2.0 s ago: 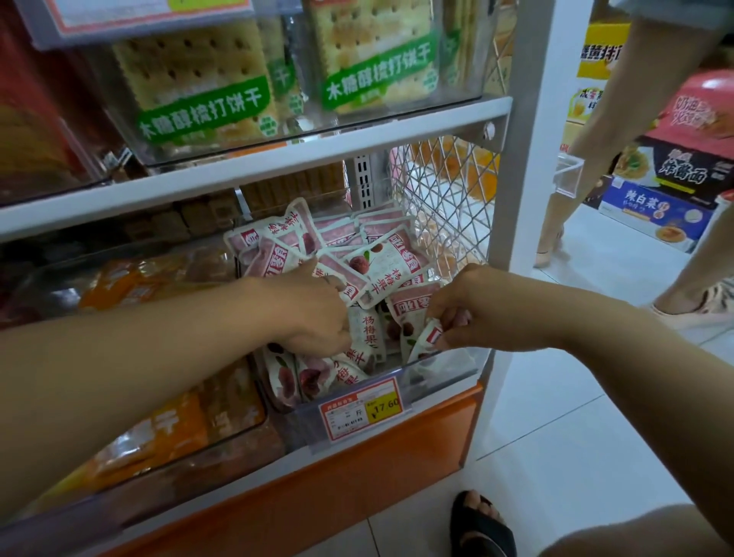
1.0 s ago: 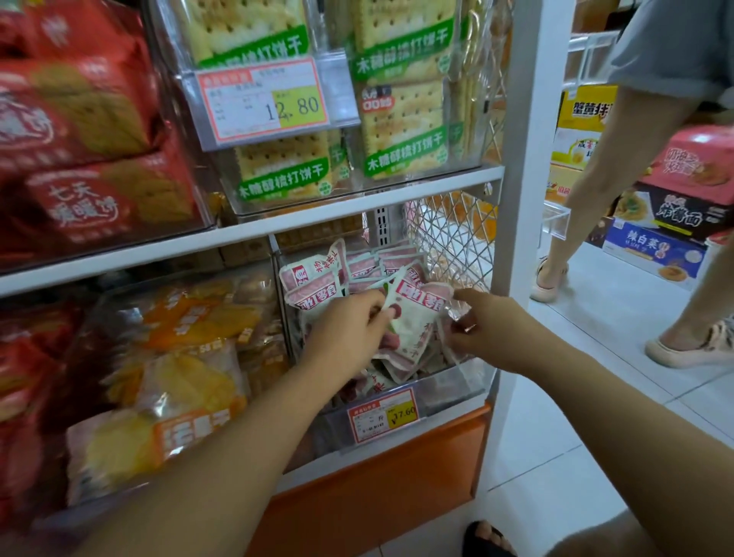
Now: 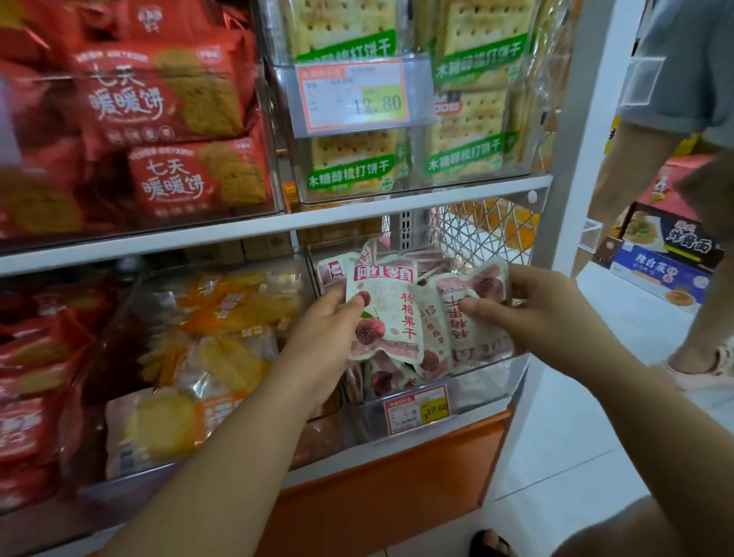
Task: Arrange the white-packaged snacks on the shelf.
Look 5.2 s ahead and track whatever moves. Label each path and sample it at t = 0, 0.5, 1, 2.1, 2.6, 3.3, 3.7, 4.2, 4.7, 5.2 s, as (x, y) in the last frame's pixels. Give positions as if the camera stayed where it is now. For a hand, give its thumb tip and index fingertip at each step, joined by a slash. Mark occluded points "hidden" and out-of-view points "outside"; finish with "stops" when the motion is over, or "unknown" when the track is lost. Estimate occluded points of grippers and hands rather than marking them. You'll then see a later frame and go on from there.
white and pink dried bayberry pouch: (385, 309) (380, 318) (360, 291) (454, 295) (490, 339) (498, 341) (500, 332) (496, 335) (499, 335) hidden
white and pink dried bayberry pouch: (473, 312) (444, 312) (388, 324) (495, 289) (515, 343) (511, 349) (516, 342) (509, 345) stops
white and pink dried bayberry pouch: (446, 287) (446, 287) (446, 287) (446, 287) (446, 287) (446, 287) (448, 294) (451, 301) (445, 308) (450, 312)
left hand: (367, 295)/(371, 287) (385, 312)/(392, 285) (394, 340)/(387, 276) (478, 304)/(459, 264) (490, 350)/(494, 326) (432, 321)/(415, 310) (494, 284)/(489, 309) (445, 315)/(457, 281) (434, 304)/(422, 288) (444, 325)/(441, 317)
right hand: (460, 300)/(465, 295) (434, 276)/(428, 280) (409, 319)/(404, 235) (480, 294)/(484, 283) (496, 332)/(470, 302) (505, 339)/(480, 324) (500, 345)/(481, 300) (493, 343)/(468, 311) (490, 338)/(466, 304) (493, 341)/(454, 306)

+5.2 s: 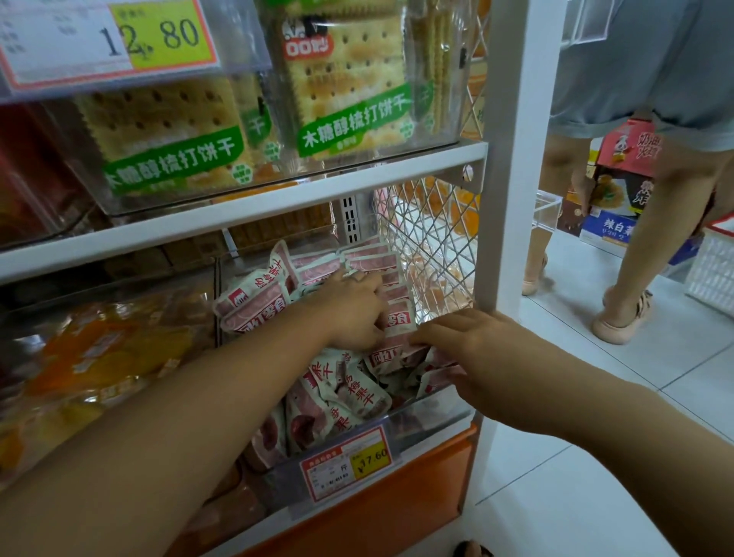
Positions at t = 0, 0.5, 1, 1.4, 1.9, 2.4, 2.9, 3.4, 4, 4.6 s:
white and pink dried bayberry pouch: (393, 322) (395, 322) (405, 324) (414, 327) (389, 322) (418, 338) hidden hidden hidden hidden
left hand: (392, 335)/(389, 325) (387, 357)/(382, 333) (400, 326)/(394, 331) (406, 326)/(405, 324) (373, 328)/(401, 295) (419, 367)/(441, 318) (405, 339)/(439, 306) (397, 320)/(411, 287) (356, 308)/(363, 294) (378, 313)/(380, 287)
right hand: (440, 360)/(389, 320) (448, 358)/(391, 327) (449, 350)/(393, 319) (442, 352)/(390, 334) (419, 348)/(399, 320) (449, 363)/(426, 345) (447, 344)/(404, 317) (419, 356)/(401, 314) (425, 343)/(406, 322) (424, 340)/(404, 322)

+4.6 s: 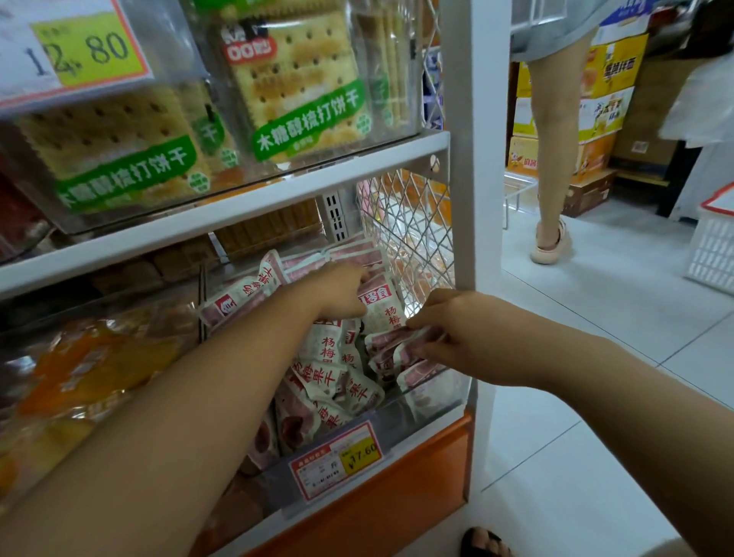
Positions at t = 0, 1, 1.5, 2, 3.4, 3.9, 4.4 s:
white and pink dried bayberry pouch: (380, 304) (398, 321) (387, 306) (387, 306) (383, 312) (382, 318) hidden
white and pink dried bayberry pouch: (327, 341) (327, 341) (327, 341) (327, 341) (314, 336) (272, 292) (405, 304)
left hand: (366, 309)/(366, 283) (380, 320)/(388, 314) (350, 276)/(349, 268) (357, 271)/(361, 280) (327, 333)/(332, 298) (315, 273)/(305, 253) (391, 298)/(409, 281)
right hand: (406, 333)/(387, 317) (414, 348)/(387, 333) (415, 348)/(392, 332) (417, 345)/(387, 327) (385, 335)/(364, 313) (387, 277)/(359, 249) (443, 308)/(418, 279)

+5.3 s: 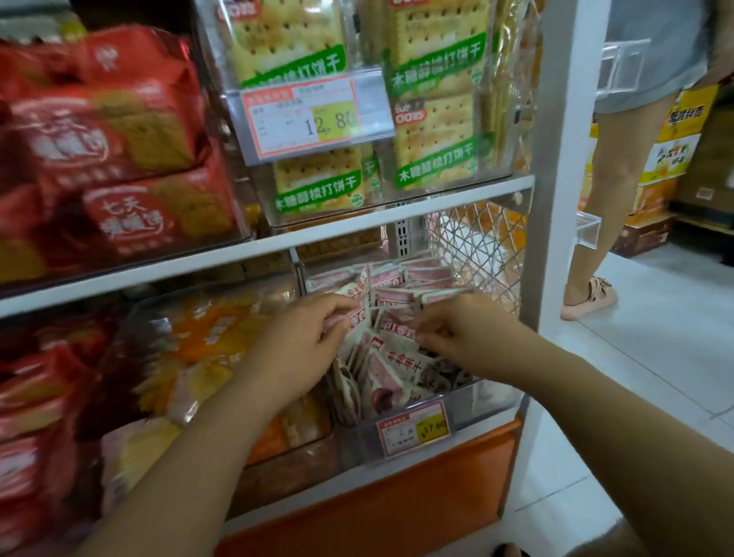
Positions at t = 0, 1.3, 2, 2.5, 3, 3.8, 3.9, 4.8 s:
white and pink dried bayberry pouch: (445, 301) (463, 327) stops
white and pink dried bayberry pouch: (347, 299) (309, 318) (263, 335) (336, 339) (314, 330) (251, 329) (249, 329) (332, 306)
white and pink dried bayberry pouch: hidden (364, 387) (356, 373) (381, 301) (315, 340) (258, 331) (252, 332) (327, 323)
white and pink dried bayberry pouch: hidden hidden hidden hidden hidden (369, 367) (377, 352) (372, 318)
left hand: (354, 316)/(367, 299) (289, 316)/(292, 299) (234, 322)/(246, 312) (325, 341)/(318, 306) (327, 320)/(325, 300) (263, 326)/(246, 296) (258, 325)/(241, 296) (331, 303)/(327, 268)
right hand: (414, 330)/(403, 326) (333, 299)/(347, 308) (358, 335)/(366, 348) (418, 280)/(414, 294) (333, 341)/(317, 331) (360, 361)/(378, 353) (370, 341)/(383, 338) (379, 317)/(365, 279)

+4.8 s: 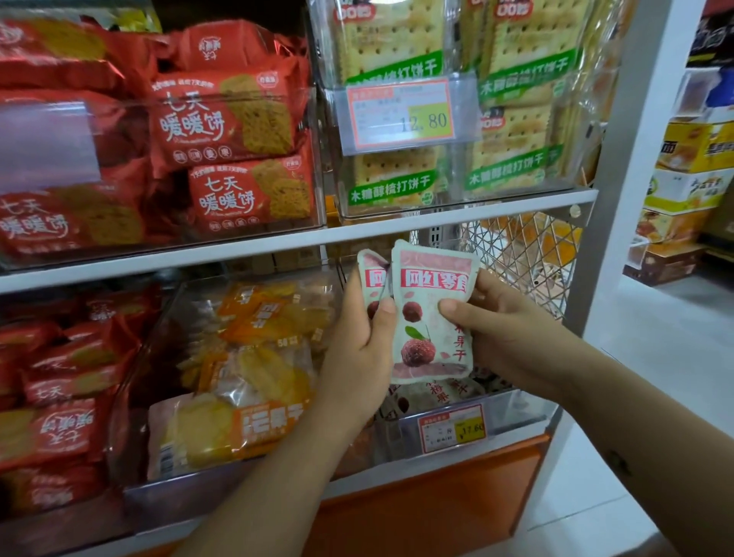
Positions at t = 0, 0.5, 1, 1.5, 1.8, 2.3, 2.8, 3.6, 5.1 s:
white and pink dried bayberry pouch: (378, 301) (412, 343) (411, 361) hidden hidden hidden hidden hidden hidden
white and pink dried bayberry pouch: (401, 310) (419, 352) (418, 372) (420, 362) (417, 364) stops
white and pink dried bayberry pouch: (432, 312) (429, 372) (425, 383) (424, 386) stops
white and pink dried bayberry pouch: hidden hidden hidden (420, 321) (403, 322) (402, 306) (444, 293) (413, 312) (405, 353)
left hand: (395, 294)/(395, 260) (437, 364)/(415, 312) (444, 391)/(428, 322) (435, 381)/(432, 321) (435, 384)/(430, 326) (434, 384)/(427, 324) (434, 385)/(425, 327) (430, 386)/(425, 332) (427, 386)/(417, 326)
right hand: (442, 312)/(424, 275) (423, 381)/(422, 355) (429, 382)/(413, 349) (422, 330)/(400, 307) (402, 327)/(399, 314) (415, 289)/(429, 298) (434, 282)/(445, 294) (418, 296)/(414, 284) (425, 295)/(430, 297)

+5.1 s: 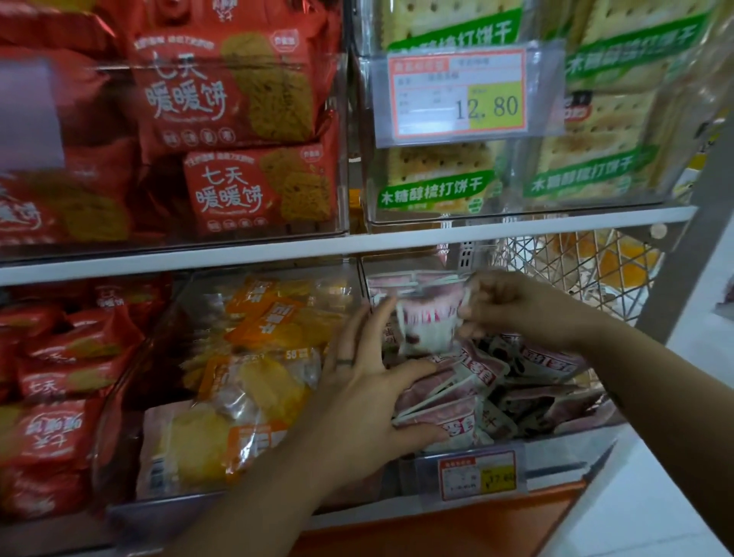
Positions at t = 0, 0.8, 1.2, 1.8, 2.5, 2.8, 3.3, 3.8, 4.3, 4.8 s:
white and pink dried bayberry pouch: (440, 400) (438, 400) (442, 397) (440, 399) (431, 367) (437, 362) (435, 365) (435, 374) hidden hidden
white and pink dried bayberry pouch: (445, 427) (444, 424) (448, 426) (443, 426) (438, 409) (437, 411) (442, 413) stops
white and pink dried bayberry pouch: (431, 318) (421, 353) (426, 354) (422, 351) hidden hidden hidden hidden hidden hidden
white and pink dried bayberry pouch: hidden (409, 301) (410, 304) (409, 331) (412, 319) (414, 317) (420, 327) (422, 340) (416, 330) (411, 320)
white and pink dried bayberry pouch: hidden hidden hidden hidden hidden hidden hidden (501, 368) (489, 359) (470, 354)
left hand: (453, 426)/(446, 351) (459, 428)/(444, 354) (458, 429)/(444, 351) (456, 431)/(441, 358) (448, 408)/(428, 337) (428, 418)/(446, 307) (442, 400)/(452, 327) (442, 416)/(427, 357) (481, 390)/(464, 366) (463, 403)/(458, 371)
right hand: (458, 314)/(464, 316) (416, 260)/(415, 265) (433, 310)/(425, 302) (406, 301)/(408, 309) (460, 370)/(469, 348) (456, 364)/(449, 343) (455, 362)/(459, 362) (461, 333)/(505, 366) (491, 382)/(485, 357) (489, 344)/(475, 349)

